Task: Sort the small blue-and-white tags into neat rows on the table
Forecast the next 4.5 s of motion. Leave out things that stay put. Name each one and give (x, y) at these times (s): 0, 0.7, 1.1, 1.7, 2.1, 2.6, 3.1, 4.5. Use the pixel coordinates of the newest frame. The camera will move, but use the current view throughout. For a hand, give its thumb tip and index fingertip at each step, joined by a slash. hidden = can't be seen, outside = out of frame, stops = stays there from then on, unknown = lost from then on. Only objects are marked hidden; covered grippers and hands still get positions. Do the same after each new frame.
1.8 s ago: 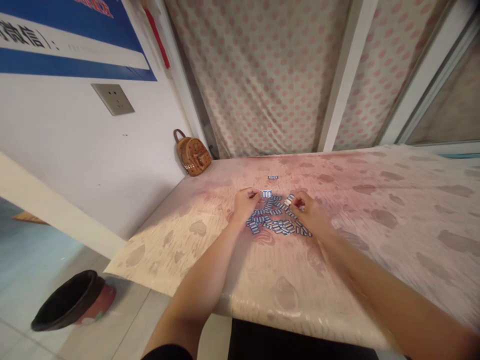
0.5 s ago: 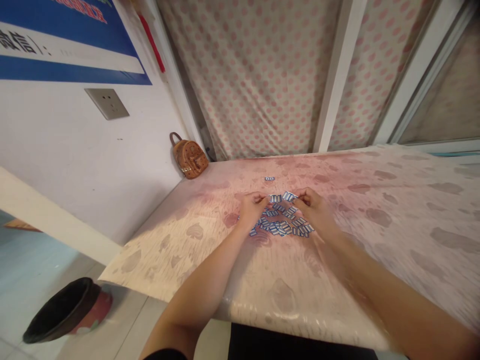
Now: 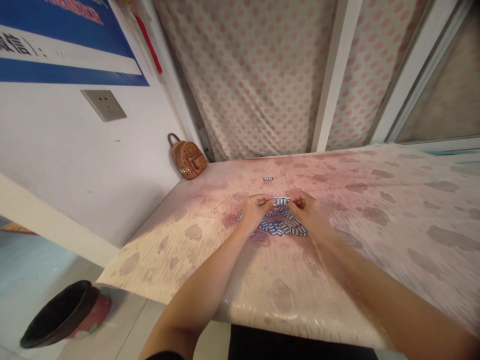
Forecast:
stack of blue-and-white tags: (282, 201) (281, 203) (280, 201) (260, 190) (262, 193) (265, 195) (267, 196) (279, 207)
left hand: (279, 199)/(277, 203) (281, 201)/(278, 204) (278, 199)/(276, 202) (258, 190)/(258, 193) (258, 193)/(259, 195) (260, 195)/(261, 197) (261, 196)/(263, 198) (281, 205)/(278, 208)
right hand: (289, 202)/(290, 204) (288, 204)/(289, 205) (284, 207)/(278, 195) (289, 216)/(286, 215) (285, 226)/(287, 225) (285, 226)/(287, 223) (284, 227)/(284, 223) (289, 205)/(290, 209)

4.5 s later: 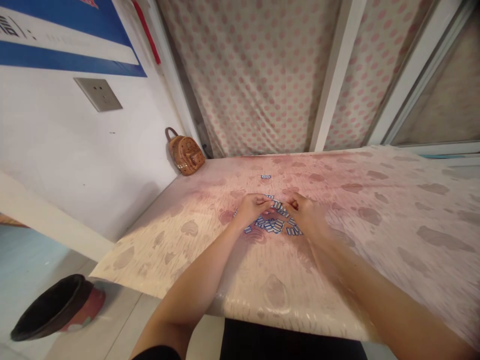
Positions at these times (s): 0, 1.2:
right hand: (286, 203)/(287, 207) (281, 207)/(276, 201)

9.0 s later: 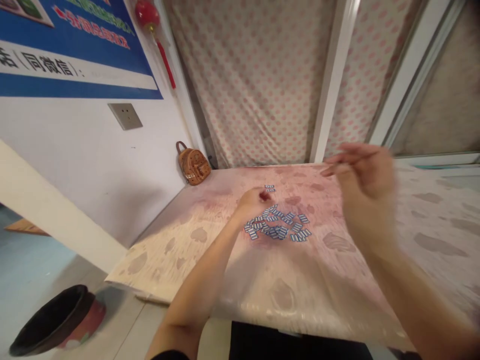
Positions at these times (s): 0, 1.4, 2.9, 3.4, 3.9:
stack of blue-and-white tags: hidden (297, 203) (283, 211) (283, 211) (275, 207)
left hand: (275, 206)/(273, 206) (285, 233)/(283, 227) (282, 208)/(281, 209) (282, 208)/(281, 210) (272, 205)/(273, 207)
right hand: (337, 167)/(337, 151) (302, 201)/(301, 204) (289, 211)/(293, 215) (287, 210)/(288, 212) (297, 217)/(299, 216)

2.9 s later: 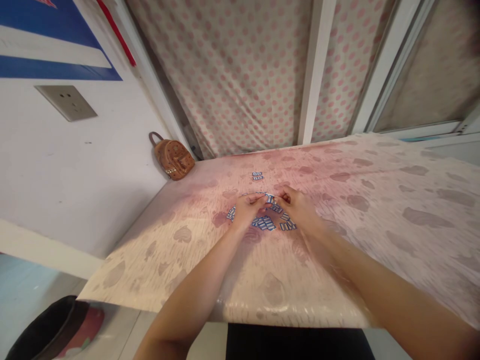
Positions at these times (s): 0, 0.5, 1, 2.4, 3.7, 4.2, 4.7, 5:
stack of blue-and-white tags: (271, 199) (271, 199) (262, 196) (259, 195) (285, 183) stops
left hand: (269, 197)/(269, 197) (269, 196)/(269, 199) (259, 194)/(260, 196) (256, 191)/(256, 193) (235, 199)/(239, 195) (260, 228)/(259, 218) (258, 214)/(256, 215) (250, 201)/(250, 202)
right hand: (277, 198)/(281, 202) (276, 198)/(276, 200) (286, 203)/(288, 202) (276, 196)/(274, 195) (291, 183)/(293, 188) stops

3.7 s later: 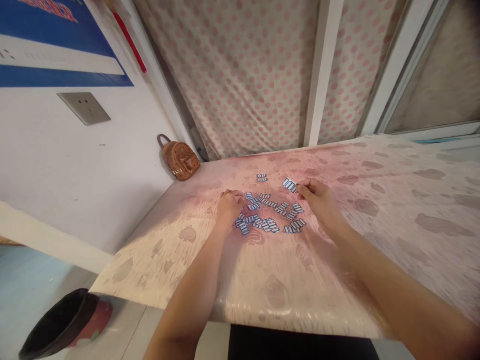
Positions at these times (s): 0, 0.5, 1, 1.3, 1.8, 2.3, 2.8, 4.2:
small blue-and-white tag: hidden hidden hidden hidden hidden (234, 210) (231, 210) (226, 219)
left hand: (239, 199)/(244, 196) (263, 229)/(263, 219) (262, 215)/(260, 216) (254, 202)/(254, 203) (238, 215)/(233, 211) (239, 206)/(235, 207) (235, 204)/(229, 209) (242, 215)/(233, 212)

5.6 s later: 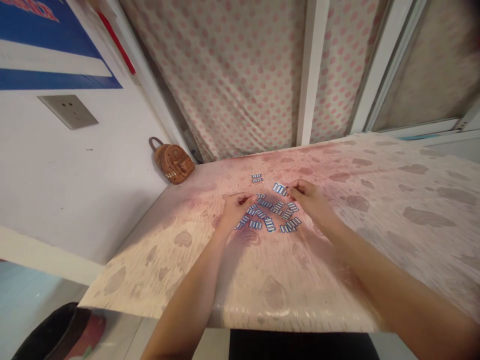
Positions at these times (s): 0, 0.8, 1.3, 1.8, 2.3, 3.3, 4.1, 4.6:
stack of blue-and-white tags: (280, 189) (261, 198) (260, 199) (268, 200) (271, 199) (261, 196) (262, 196) (268, 199)
small blue-and-white tag: hidden hidden hidden hidden hidden (292, 207) (290, 199) (275, 199)
left hand: (256, 198)/(257, 201) (256, 196)/(258, 198) (253, 197)/(256, 199) (261, 197)/(264, 201) (267, 198)/(269, 202) (256, 196)/(258, 197) (257, 197)/(259, 199) (261, 198)/(263, 200)
right hand: (287, 189)/(288, 193) (292, 198)/(288, 199) (291, 210)/(289, 211) (277, 198)/(281, 203) (275, 198)/(280, 200) (295, 208)/(293, 204) (293, 198)/(289, 198) (275, 200)/(281, 202)

